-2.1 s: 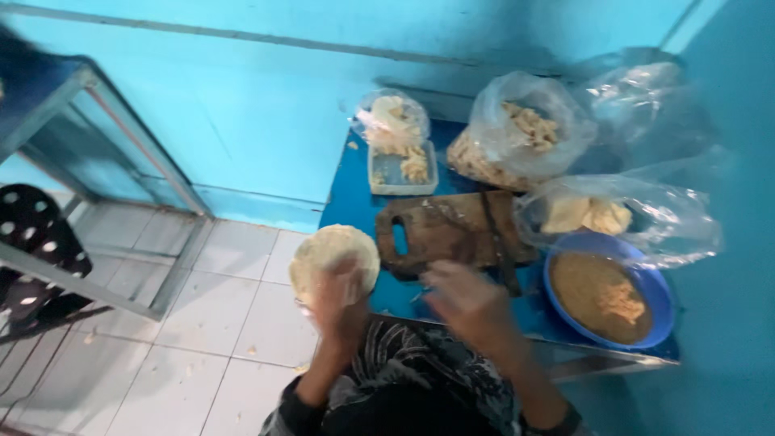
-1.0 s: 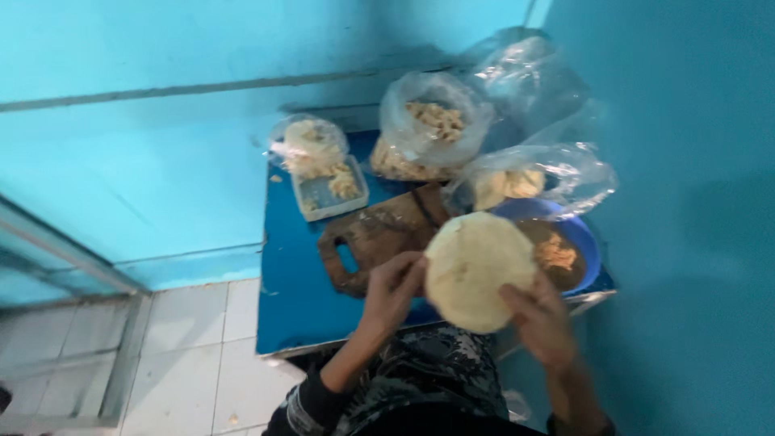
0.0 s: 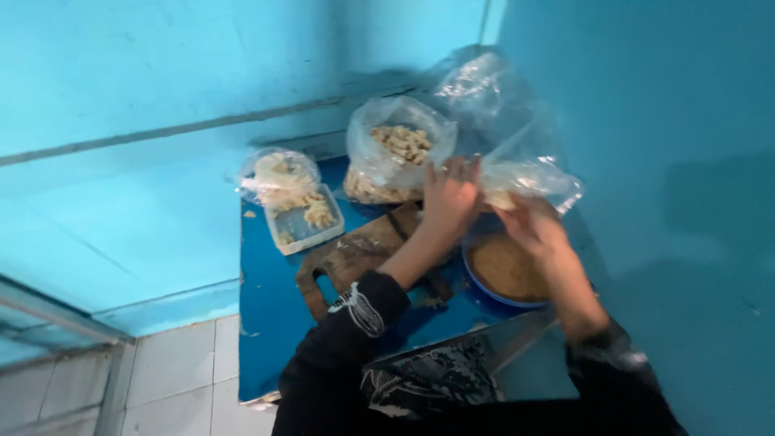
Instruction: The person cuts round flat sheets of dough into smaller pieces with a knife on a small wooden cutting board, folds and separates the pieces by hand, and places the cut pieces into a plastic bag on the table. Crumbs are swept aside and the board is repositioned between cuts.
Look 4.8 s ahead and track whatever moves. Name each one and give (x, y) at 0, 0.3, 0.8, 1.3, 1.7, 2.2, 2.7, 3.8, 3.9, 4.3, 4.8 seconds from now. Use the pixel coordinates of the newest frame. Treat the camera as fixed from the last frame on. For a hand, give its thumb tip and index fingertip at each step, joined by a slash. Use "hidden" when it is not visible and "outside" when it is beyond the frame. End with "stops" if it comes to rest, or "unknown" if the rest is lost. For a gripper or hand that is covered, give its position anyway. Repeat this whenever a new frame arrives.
stack of round dough sheets: (503, 194) (500, 178) hidden hidden hidden hidden hidden hidden hidden hidden hidden
wooden cutting board: (363, 257) (363, 257) (363, 257) (363, 257) (363, 257) (363, 257) (363, 257) (361, 271) (360, 271) (357, 271) (318, 289)
kitchen knife: (397, 226) (397, 226) (397, 226) (397, 226) (397, 226) (397, 226) (397, 226) (397, 226) (397, 226) (405, 248) (394, 261)
clear plastic bag of cut dough sheets: (523, 184) (519, 180) (510, 187) (497, 198) stops
stack of dough wedges: hidden hidden hidden hidden (502, 199) (492, 226) (516, 217) (494, 212) stops
left hand: (481, 189)/(478, 160) (474, 192)/(476, 180) (463, 189)/(463, 182) (391, 249)/(386, 240) (383, 320)/(373, 286) (365, 302)/(363, 283) (314, 292)/(295, 284) (299, 288)/(271, 271) (295, 285)/(272, 271) (286, 273)/(293, 267) (242, 297)/(248, 287)
right hand: (508, 182)/(502, 167) (500, 158)/(489, 151) (470, 168)/(466, 147) (489, 202)/(491, 185) (490, 195)/(495, 182) (514, 217)/(509, 212) (530, 207)/(538, 201) (504, 216)/(493, 202) (499, 208)/(492, 189) (455, 278)/(438, 240) (443, 277)/(435, 249)

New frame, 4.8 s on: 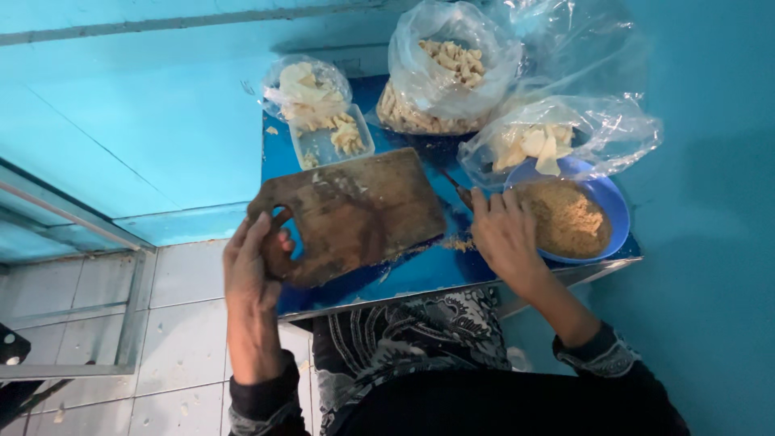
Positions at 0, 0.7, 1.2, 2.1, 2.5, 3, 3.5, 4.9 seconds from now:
wooden cutting board: (349, 216) (252, 239) (263, 235) (256, 239) (252, 243) (257, 244) (286, 243) (353, 253)
kitchen knife: (458, 189) (426, 275) (469, 272) (401, 271) (429, 256) (432, 230) (451, 208) (493, 260)
left hand: (263, 215)/(270, 206) (160, 301)/(169, 278) (167, 301)/(180, 280) (155, 312)/(169, 289) (152, 319)/(166, 295) (160, 315)/(173, 291) (190, 295)/(202, 273) (270, 249)/(281, 241)
right hand: (479, 221)/(476, 189) (461, 305)/(460, 282) (494, 297)/(493, 274) (433, 307)/(428, 278) (446, 297)/(444, 267) (445, 264)/(448, 235) (463, 238)/(467, 213) (524, 292)/(526, 267)

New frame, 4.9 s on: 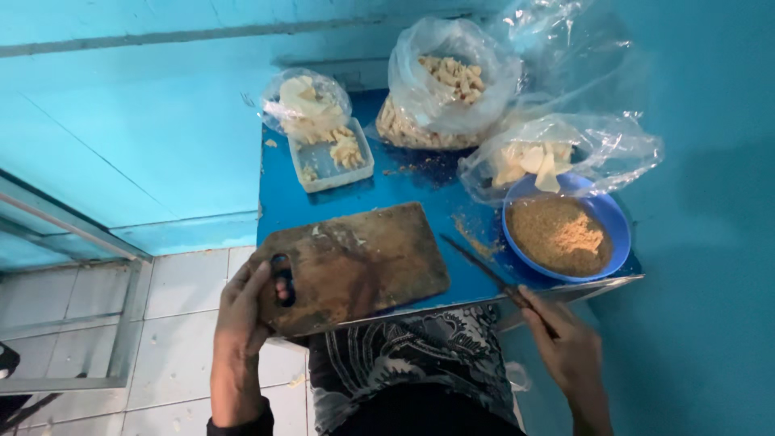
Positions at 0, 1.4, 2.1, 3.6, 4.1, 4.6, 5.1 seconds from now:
wooden cutting board: (351, 269) (380, 243) (384, 234) (396, 224) stops
kitchen knife: (494, 277) hidden (474, 207) stops
plastic bag of small dough rolls: (449, 85) (449, 85) (449, 85) (449, 85) (440, 101) (446, 117) (445, 99)
left hand: (266, 264)/(278, 257) (318, 243)/(304, 216) (319, 222)/(315, 196) (396, 133)/(454, 58) (403, 143)/(406, 120) (410, 170)/(413, 169) (437, 160)/(462, 125)
right hand: (525, 310)/(528, 285) (456, 232)/(440, 203) (372, 192)/(361, 179) (516, 187)/(518, 171) (500, 125)/(489, 123) (514, 134)/(495, 139) (552, 152)/(533, 138)

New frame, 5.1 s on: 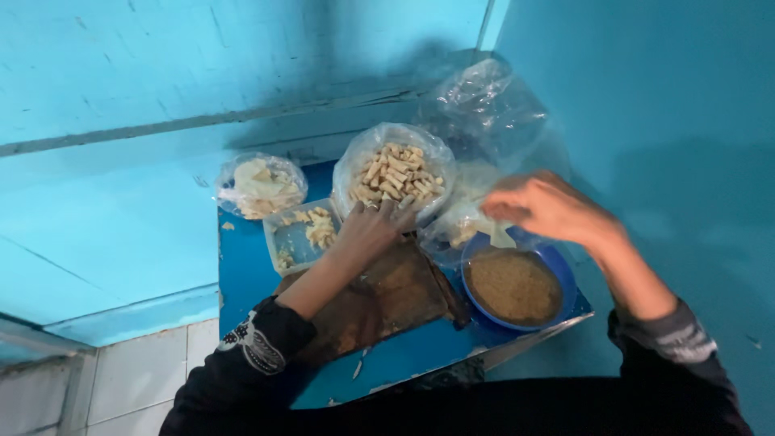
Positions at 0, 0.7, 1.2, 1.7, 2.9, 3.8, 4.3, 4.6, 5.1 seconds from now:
stack of dough wedges: (499, 231) (503, 224) (411, 313) (255, 364) stops
thin dough wedge: hidden hidden hidden (336, 330) (333, 332) (332, 318) (333, 307) (329, 312) (329, 312)
thin dough wedge: hidden hidden hidden (360, 314) (357, 338) (383, 328) (384, 327) (384, 327) (358, 333)
left hand: (395, 232)/(413, 199) (325, 344)/(318, 309) (314, 351)/(313, 334) (320, 328)/(301, 307) (351, 352)/(323, 297) (323, 325)/(341, 318) (328, 323)/(319, 299) (323, 325)/(310, 307) (356, 343)/(344, 318)
right hand: (495, 222)/(477, 209) (500, 210)/(503, 199) (421, 306)/(415, 293) (377, 309)/(370, 290) (365, 335)/(346, 311) (384, 308)/(375, 290) (345, 311)/(332, 290) (398, 322)/(397, 304) (374, 334)/(371, 314)

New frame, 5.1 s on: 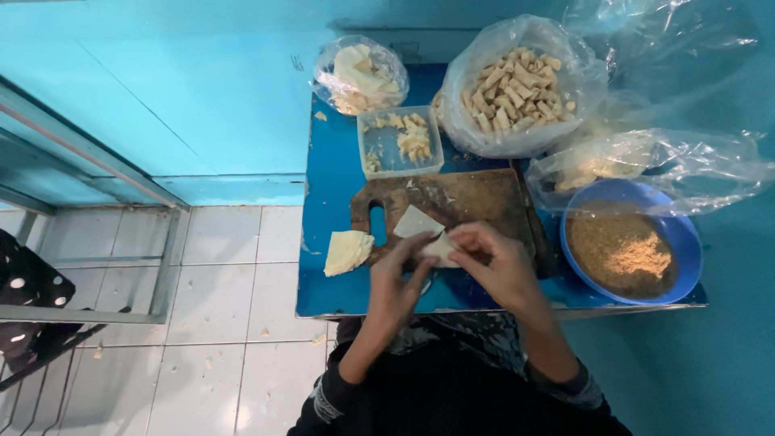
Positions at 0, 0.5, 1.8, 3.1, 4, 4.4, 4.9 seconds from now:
thin dough wedge: (441, 249) (421, 238) stops
small lump of dough paste: hidden hidden hidden hidden (358, 167) (360, 162) (422, 183)
left hand: (435, 259)/(428, 231) (406, 250)/(407, 229) (416, 251)/(416, 233) (352, 214)/(344, 190) (367, 164)/(364, 155) (368, 161)/(363, 153) (360, 171)/(348, 145)
right hand: (452, 255)/(453, 235) (430, 223)/(425, 199) (421, 151)/(418, 158) (371, 181)/(366, 150) (358, 178)/(378, 174) (358, 171)/(374, 164) (459, 199)/(434, 179)

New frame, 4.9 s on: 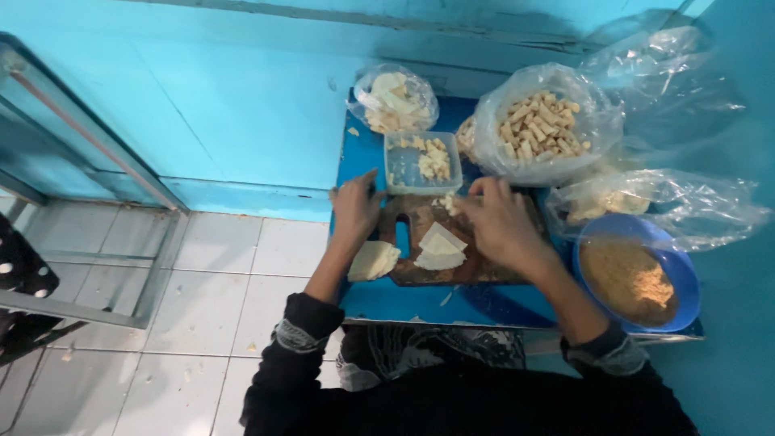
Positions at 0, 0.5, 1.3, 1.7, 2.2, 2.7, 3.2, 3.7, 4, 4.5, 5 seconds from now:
left hand: (386, 187)/(377, 162) (441, 273)/(444, 249) (448, 275)/(443, 263) (447, 275)/(442, 264) (449, 276)/(442, 260) (448, 277)/(443, 263) (443, 280)/(440, 266) (431, 280)/(427, 271) (410, 285)/(406, 276) (418, 270)/(410, 260) (423, 267)/(421, 265)
right hand: (479, 222)/(456, 201) (489, 233)/(469, 219) (469, 261)/(448, 233) (481, 238)/(457, 211) (460, 262)/(446, 231) (477, 251)/(459, 226) (471, 265)/(460, 240) (617, 299)/(610, 256) (615, 301)/(608, 259) (504, 268)/(518, 235) (485, 272)/(469, 247)

